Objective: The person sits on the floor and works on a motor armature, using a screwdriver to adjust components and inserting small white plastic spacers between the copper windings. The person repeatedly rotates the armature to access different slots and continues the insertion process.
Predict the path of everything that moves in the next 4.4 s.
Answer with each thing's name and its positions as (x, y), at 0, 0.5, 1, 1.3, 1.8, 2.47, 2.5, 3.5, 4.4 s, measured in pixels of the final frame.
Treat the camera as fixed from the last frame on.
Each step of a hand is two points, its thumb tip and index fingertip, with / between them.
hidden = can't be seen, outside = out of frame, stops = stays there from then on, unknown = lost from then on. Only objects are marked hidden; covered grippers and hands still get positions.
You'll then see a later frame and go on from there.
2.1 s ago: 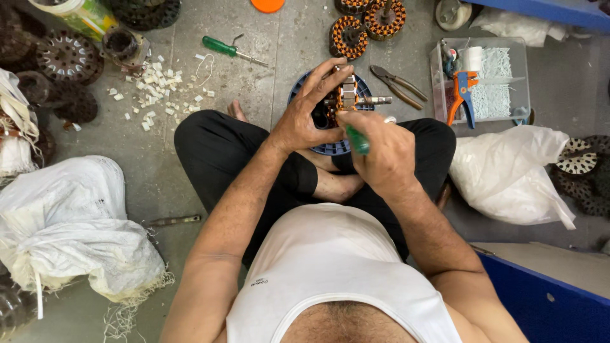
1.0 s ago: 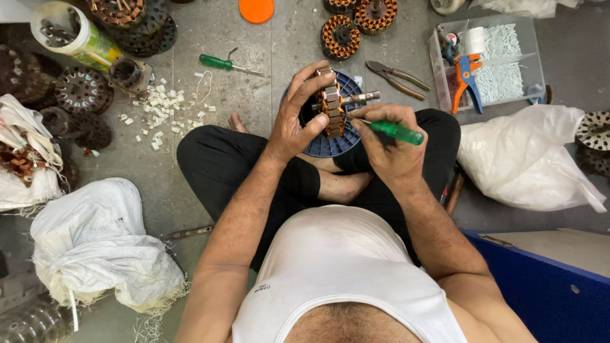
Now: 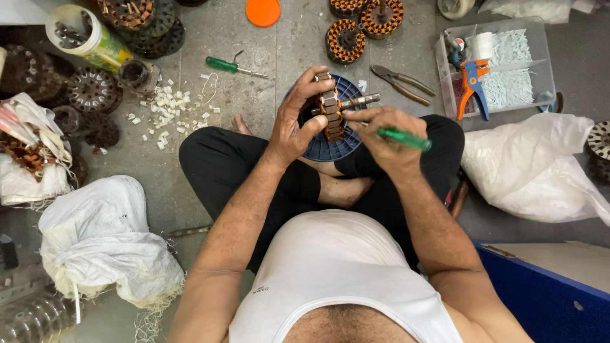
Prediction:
copper-wound motor armature: (331, 105) (332, 105) (328, 103) (332, 87) (332, 107) (333, 115) stops
green-handled screwdriver: (391, 133) (391, 125) (349, 109) (303, 121) (375, 95) (366, 98) (368, 98) (383, 77) (388, 96)
left hand: (322, 123)/(329, 86) (343, 139)/(330, 83) (345, 140)/(324, 91) (344, 136)/(322, 92) (342, 145)/(323, 116) (343, 148)/(327, 119) (343, 148)/(329, 118) (343, 148)/(325, 123) (344, 147)/(330, 122)
right hand: (351, 126)/(368, 129) (357, 123)/(376, 110) (332, 117)/(333, 95) (324, 119)/(316, 106) (350, 102)/(360, 89) (342, 109)/(353, 97) (343, 108)/(354, 97) (356, 97)/(375, 72) (364, 105)/(385, 85)

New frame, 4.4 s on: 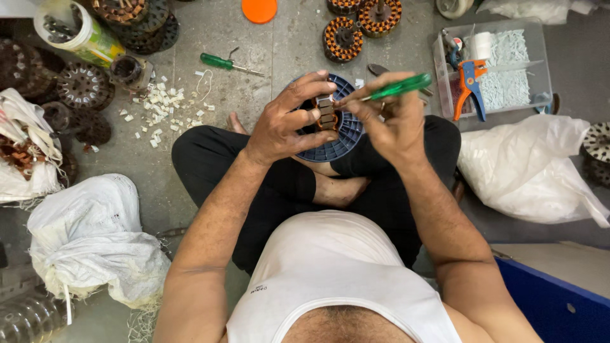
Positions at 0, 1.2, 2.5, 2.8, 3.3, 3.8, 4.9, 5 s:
copper-wound motor armature: (326, 110) (341, 102) (341, 102) (341, 102) (350, 104) stops
small white plastic spacer: hidden hidden (355, 177) (367, 124) (362, 111) (358, 108) stops
left hand: (337, 144)/(322, 119) (326, 135)/(314, 125) (354, 182)/(352, 177) (345, 129)/(340, 105) (341, 116)/(346, 78) stops
right hand: (357, 101)/(379, 80) (379, 90)/(381, 86) (366, 184)/(366, 170) (374, 137)/(375, 125) (367, 119)/(373, 108) (363, 113)/(368, 104) stops

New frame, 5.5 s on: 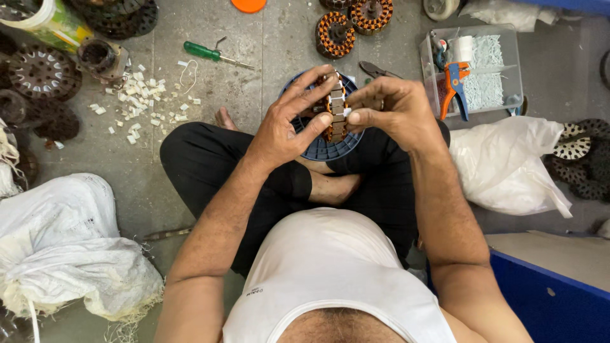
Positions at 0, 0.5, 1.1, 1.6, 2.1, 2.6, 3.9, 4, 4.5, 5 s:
green-handled screwdriver: (377, 88) (377, 88) (377, 88) (377, 88) (377, 88) (374, 90) (423, 146) (416, 151) (367, 172) (345, 164)
left hand: (332, 120)/(336, 81) (334, 129)/(337, 84) (334, 130)/(337, 87) (332, 126)/(334, 82) (348, 156)/(335, 84) (346, 147)/(329, 76) (330, 123)/(331, 74) (331, 129)/(331, 74) (344, 140)/(334, 78) (341, 133)/(334, 78)
right hand: (352, 114)/(354, 102) (351, 114)/(352, 105) (347, 113)/(350, 106) (349, 108)/(357, 102) (377, 89)/(379, 85) (371, 100)/(376, 96) (366, 134)/(403, 122) (362, 136)/(397, 127) (342, 142)/(347, 133) (328, 146)/(327, 128)

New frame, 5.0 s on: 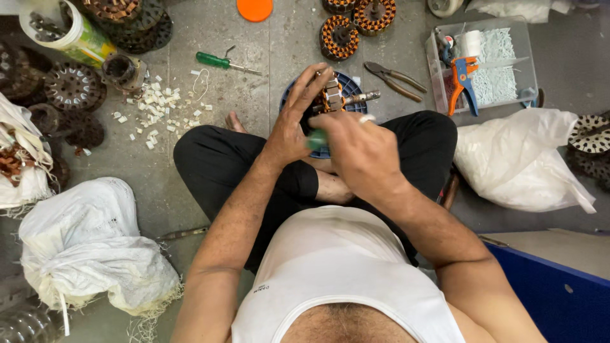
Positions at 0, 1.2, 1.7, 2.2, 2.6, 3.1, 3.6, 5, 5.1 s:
copper-wound motor armature: (333, 94) (332, 105) (332, 105) (332, 107) (328, 103) (328, 83) (332, 107) stops
green-handled screwdriver: (318, 139) (395, 121) (395, 120) (405, 125) (364, 110) (300, 111) (391, 95) (386, 81) (386, 89)
left hand: (338, 127)/(328, 74) (326, 119)/(332, 80) (324, 121)/(330, 82) (329, 127)/(328, 80) (343, 145)/(328, 81) (340, 138)/(326, 78) (342, 146)/(324, 112) (340, 152)/(332, 117) (340, 152)/(332, 117)
right hand: (323, 139)/(320, 120) (361, 119)/(388, 112) (360, 120)/(389, 111) (367, 120)/(397, 111) (337, 111)/(349, 99) (320, 111)/(319, 101) (361, 101)/(382, 84) (355, 96)/(377, 73) (355, 99)/(378, 79)

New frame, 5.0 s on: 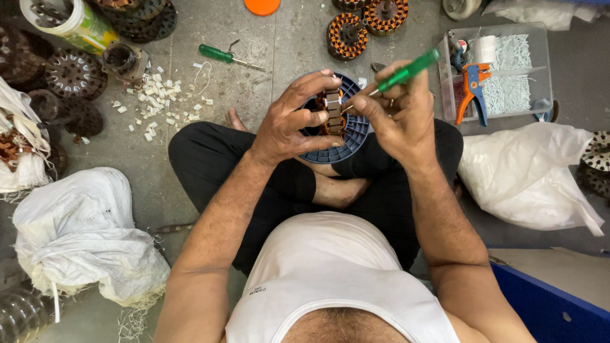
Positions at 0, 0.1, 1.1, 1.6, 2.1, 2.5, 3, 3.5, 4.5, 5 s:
green-handled screwdriver: (391, 82) (390, 90) (399, 97) (419, 67) hidden hidden hidden hidden hidden hidden
left hand: (341, 153)/(333, 118) (341, 153)/(333, 118) (341, 152)/(333, 119) (340, 154)/(330, 115) (277, 98)/(271, 74) (271, 91)/(276, 75) (270, 90)/(273, 76) (272, 93)/(274, 80) (336, 196)/(343, 195) (334, 198)/(329, 189)
right hand: (359, 96)/(382, 73) (359, 99)/(383, 80) (363, 105)/(392, 87) (400, 88)/(418, 71) (389, 91)/(394, 72) (360, 95)/(363, 93) (357, 98)/(361, 94) (360, 99)/(363, 92) (353, 186)/(354, 188) (345, 191)/(343, 181)

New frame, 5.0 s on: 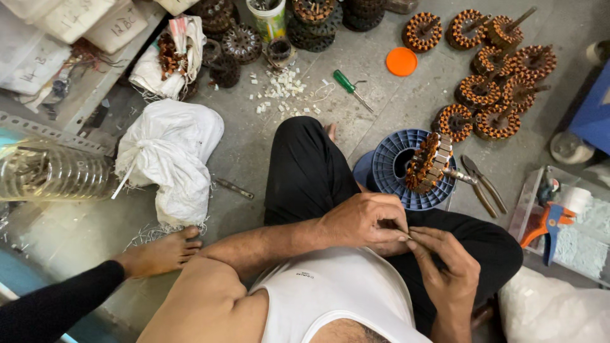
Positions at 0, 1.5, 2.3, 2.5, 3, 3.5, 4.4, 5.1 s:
copper-wound motor armature: (429, 163) (429, 163) (446, 176) (445, 176) (444, 176) (454, 180) (456, 170) (443, 174)
small white plastic spacer: (408, 234) (454, 196) (455, 187) (453, 186) (453, 185) hidden hidden hidden
left hand: (404, 240)/(402, 231) (427, 186)/(433, 165) (434, 181)/(459, 157) (435, 180)/(459, 157) (435, 180)/(459, 157) (444, 182)/(470, 161) (443, 175)/(468, 153) (431, 175)/(458, 153)
right hand: (412, 241)/(417, 232) (455, 203)/(466, 195) (454, 195)/(466, 189) (453, 194)/(464, 188) (453, 192)/(461, 185) (463, 195)/(472, 184) (460, 186)/(473, 179) (446, 185)/(450, 176)

